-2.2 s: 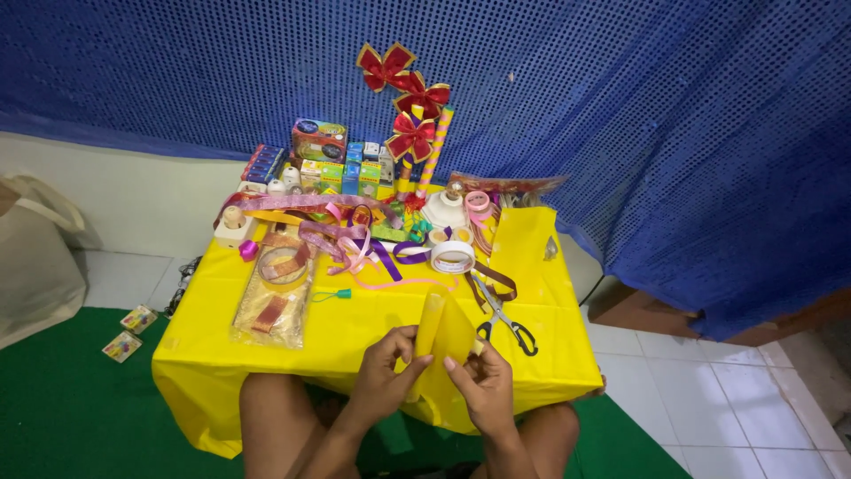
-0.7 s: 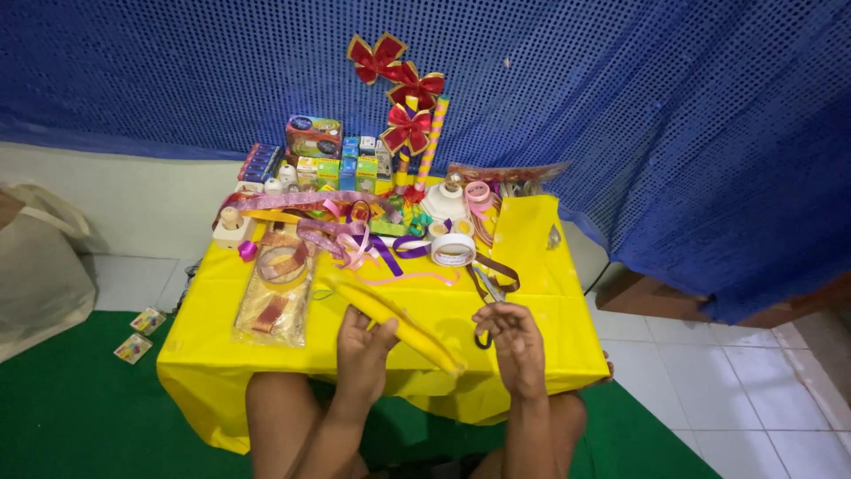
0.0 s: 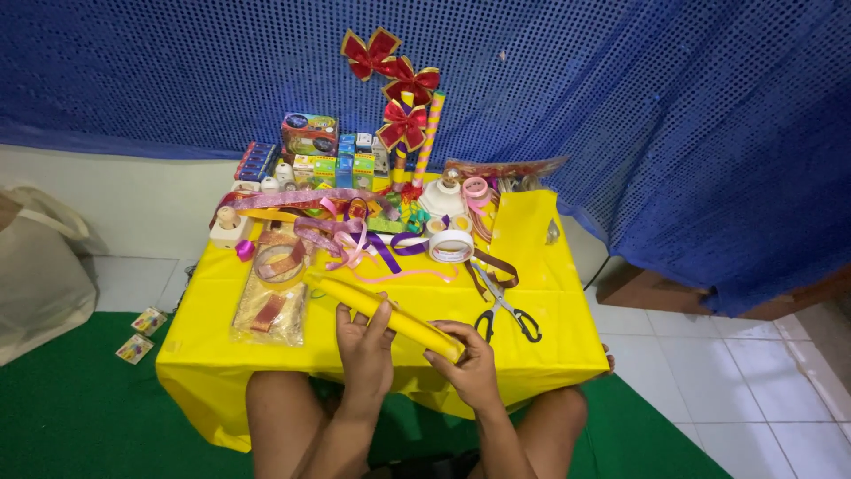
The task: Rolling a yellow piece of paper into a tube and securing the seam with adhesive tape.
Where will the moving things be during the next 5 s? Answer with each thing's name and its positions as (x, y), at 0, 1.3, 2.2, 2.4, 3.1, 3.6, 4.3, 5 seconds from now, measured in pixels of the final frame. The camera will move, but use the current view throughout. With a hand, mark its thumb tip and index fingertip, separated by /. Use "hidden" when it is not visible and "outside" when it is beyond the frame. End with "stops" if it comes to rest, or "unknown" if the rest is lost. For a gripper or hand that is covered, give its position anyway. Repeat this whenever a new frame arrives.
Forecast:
yellow paper sheet rolled into a tube: (388, 317) (390, 310) (383, 327) (388, 330) (378, 361) (376, 349) (394, 316) (405, 306)
left hand: (386, 305)/(362, 287) (396, 322)/(383, 286) (396, 332)/(389, 316) (406, 344)/(399, 318) (401, 382)/(396, 360) (393, 363)/(388, 344) (412, 330)/(405, 301) (428, 338)/(423, 328)
right hand: (426, 352)/(434, 328) (437, 344)/(437, 324) (440, 347)/(434, 337) (449, 346)/(442, 329) (459, 388)/(447, 359) (445, 381)/(452, 360) (437, 355)/(465, 300) (381, 340)/(404, 281)

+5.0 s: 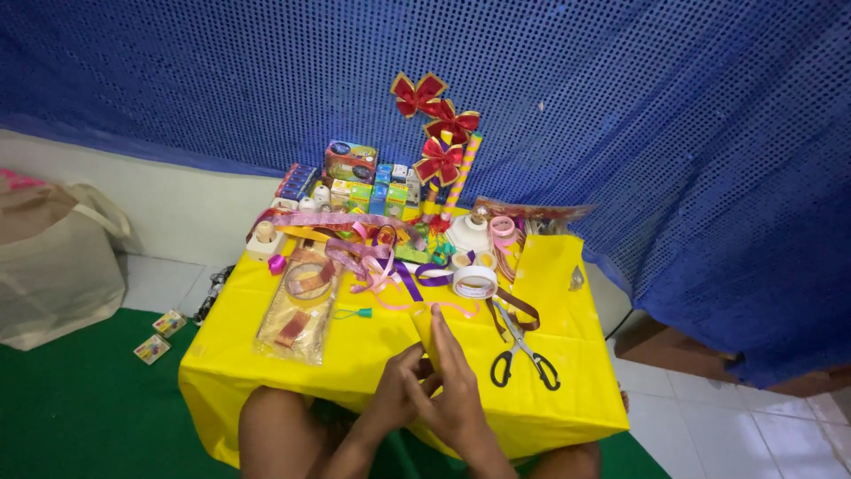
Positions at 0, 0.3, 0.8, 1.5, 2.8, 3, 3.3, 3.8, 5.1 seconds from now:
yellow paper sheet rolled into a tube: (428, 339) (428, 328) (436, 339) (380, 318) (391, 325) (391, 326) (391, 329) (389, 328) (413, 343)
left hand: (447, 375)/(443, 364) (449, 368)/(448, 345) (440, 385)/(447, 360) (382, 323)/(382, 306) (398, 330)/(394, 313) (400, 329)/(396, 310) (404, 332)/(398, 314) (398, 327)/(399, 313) (399, 336)/(395, 328)
right hand: (403, 371)/(432, 315) (405, 369)/(421, 327) (392, 375)/(425, 319) (473, 334)/(444, 324) (436, 351)/(432, 340) (431, 352)/(430, 343) (429, 353)/(430, 343) (431, 353)/(431, 343) (428, 355)/(442, 324)

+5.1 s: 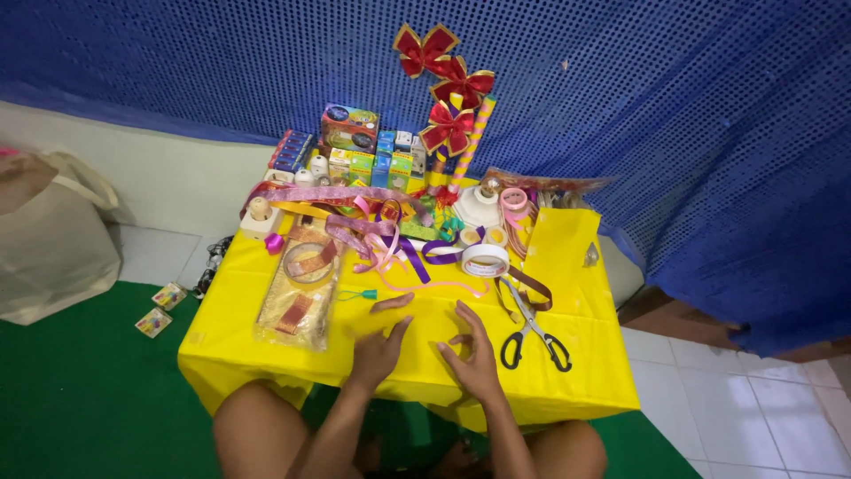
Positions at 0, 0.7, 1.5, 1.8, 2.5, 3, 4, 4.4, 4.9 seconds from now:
yellow paper sheet rolled into a tube: (423, 327) (408, 288) (382, 216) (367, 225) (389, 238) (371, 218) (374, 219) (383, 218) (410, 242)
left hand: (408, 321)/(403, 310) (423, 297)/(426, 273) (403, 221)/(391, 202) (384, 212)/(374, 197) (398, 232)/(389, 220) (383, 222)/(364, 204) (372, 221)/(368, 198) (379, 219)/(371, 199) (412, 254)/(414, 239)
right hand: (439, 341)/(453, 308) (476, 333)/(472, 310) (477, 318)/(481, 300) (475, 319)/(478, 304) (481, 321)/(469, 312) (489, 326)/(474, 323) (467, 325)/(456, 334) (446, 329)/(442, 335) (468, 324)/(452, 324)

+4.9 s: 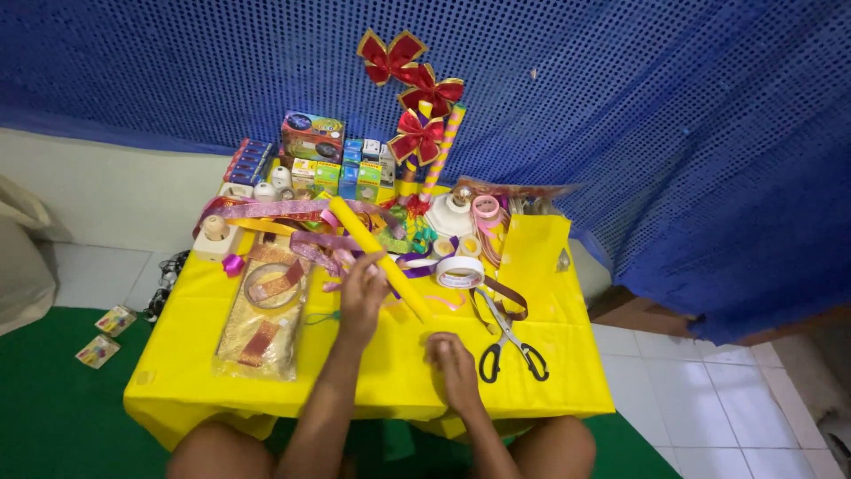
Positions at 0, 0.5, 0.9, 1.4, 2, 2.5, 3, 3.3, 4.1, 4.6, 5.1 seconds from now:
yellow paper sheet rolled into a tube: (379, 259) (375, 321) (403, 328) (394, 355) (390, 360) (386, 357) (389, 354) (396, 352) (487, 229) (463, 220) (467, 221)
small green bulb socket with wire: hidden hidden hidden hidden hidden hidden (456, 207) (510, 212) (569, 227) (526, 230) (537, 245)
left hand: (382, 272)/(384, 256) (410, 354)/(386, 315) (380, 371)/(371, 330) (375, 359)/(368, 348) (367, 359)/(364, 352) (361, 358)/(361, 352) (406, 360)/(407, 349) (435, 354)/(431, 327) (478, 227)/(487, 211) (468, 223)/(466, 192) (478, 229)/(480, 197)
right hand: (443, 342)/(427, 342) (411, 364)/(417, 339) (444, 351)/(441, 331) (424, 369)/(419, 333) (426, 242)/(414, 240) (416, 239)/(415, 238) (438, 207)/(438, 202) (508, 220)/(520, 212) (572, 233)/(575, 218) (525, 231)/(517, 227) (549, 237)/(524, 250)

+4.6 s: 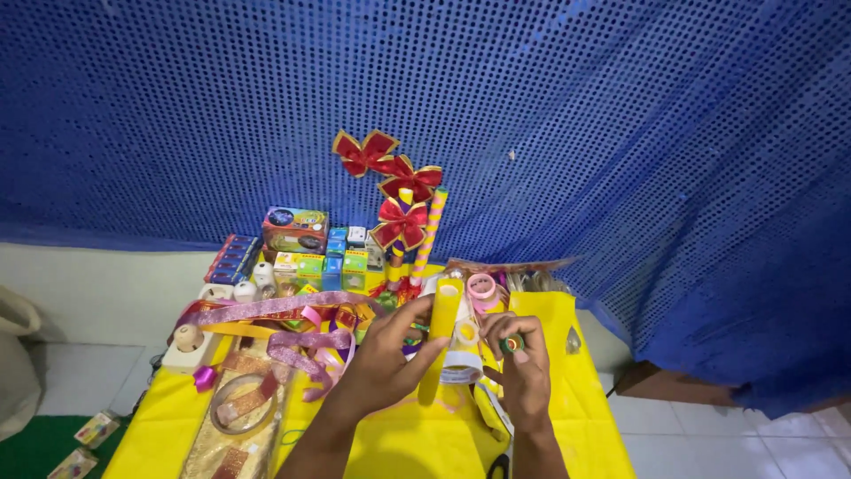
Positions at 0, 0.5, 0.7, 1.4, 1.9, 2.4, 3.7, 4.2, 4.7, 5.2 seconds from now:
yellow paper sheet rolled into a tube: (440, 335) (440, 343) (451, 337) (465, 340) (466, 350) (465, 348) (458, 361) (462, 369) (440, 382) (437, 392)
small green bulb socket with wire: (512, 345) (525, 368) (524, 396) (519, 409) (506, 406) (509, 409) (524, 395) (531, 397) (547, 401) (550, 399)
left hand: (445, 341)/(442, 301) (454, 352)/(454, 312) (453, 347)/(457, 316) (447, 342)/(463, 325) (440, 345)/(463, 333) (453, 357)/(467, 331) (458, 364)/(478, 342) (462, 375)/(482, 356) (461, 376)/(488, 362) (456, 377)/(483, 366)
right hand: (510, 348)/(502, 339) (536, 361)/(511, 372) (486, 385)/(508, 388) (475, 383)/(503, 394) (474, 376)/(494, 388) (479, 370)/(498, 390) (482, 366)/(510, 387) (483, 377)/(516, 389) (499, 374)/(528, 393) (491, 379)/(529, 391)

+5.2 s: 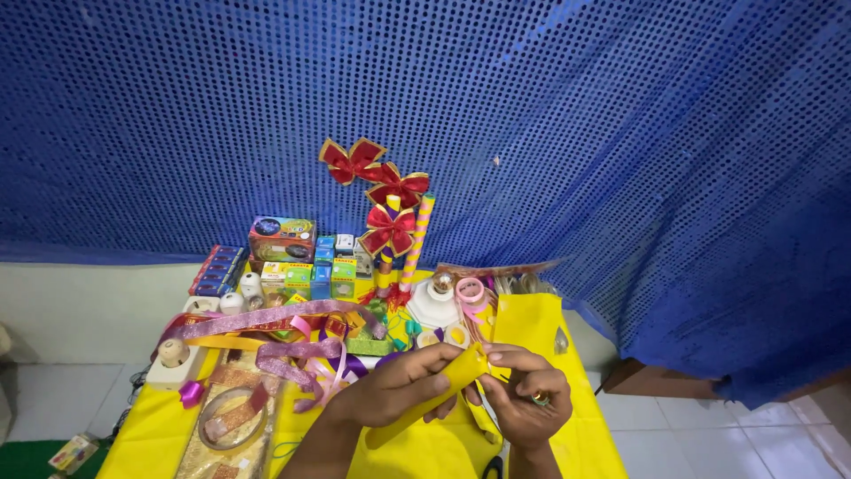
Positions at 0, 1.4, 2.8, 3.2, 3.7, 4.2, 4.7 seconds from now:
yellow paper sheet rolled into a tube: (429, 395) (478, 351) (465, 360) (467, 368) (470, 369) (472, 394) (458, 426)
small green bulb socket with wire: (540, 398) (524, 379) (511, 396) (516, 395) (527, 399) (543, 396) (542, 409)
left hand: (448, 380)/(475, 368) (473, 364)/(477, 353) (456, 377)/(467, 351) (458, 390)/(481, 379) (463, 393)/(482, 380) (470, 407)/(481, 391) (473, 421)/(488, 404)
right hand: (483, 380)/(520, 390) (481, 359)/(512, 372) (468, 371)/(495, 386) (480, 381)/(501, 387) (478, 384)/(508, 392) (478, 404)/(524, 394) (482, 415)/(526, 409)

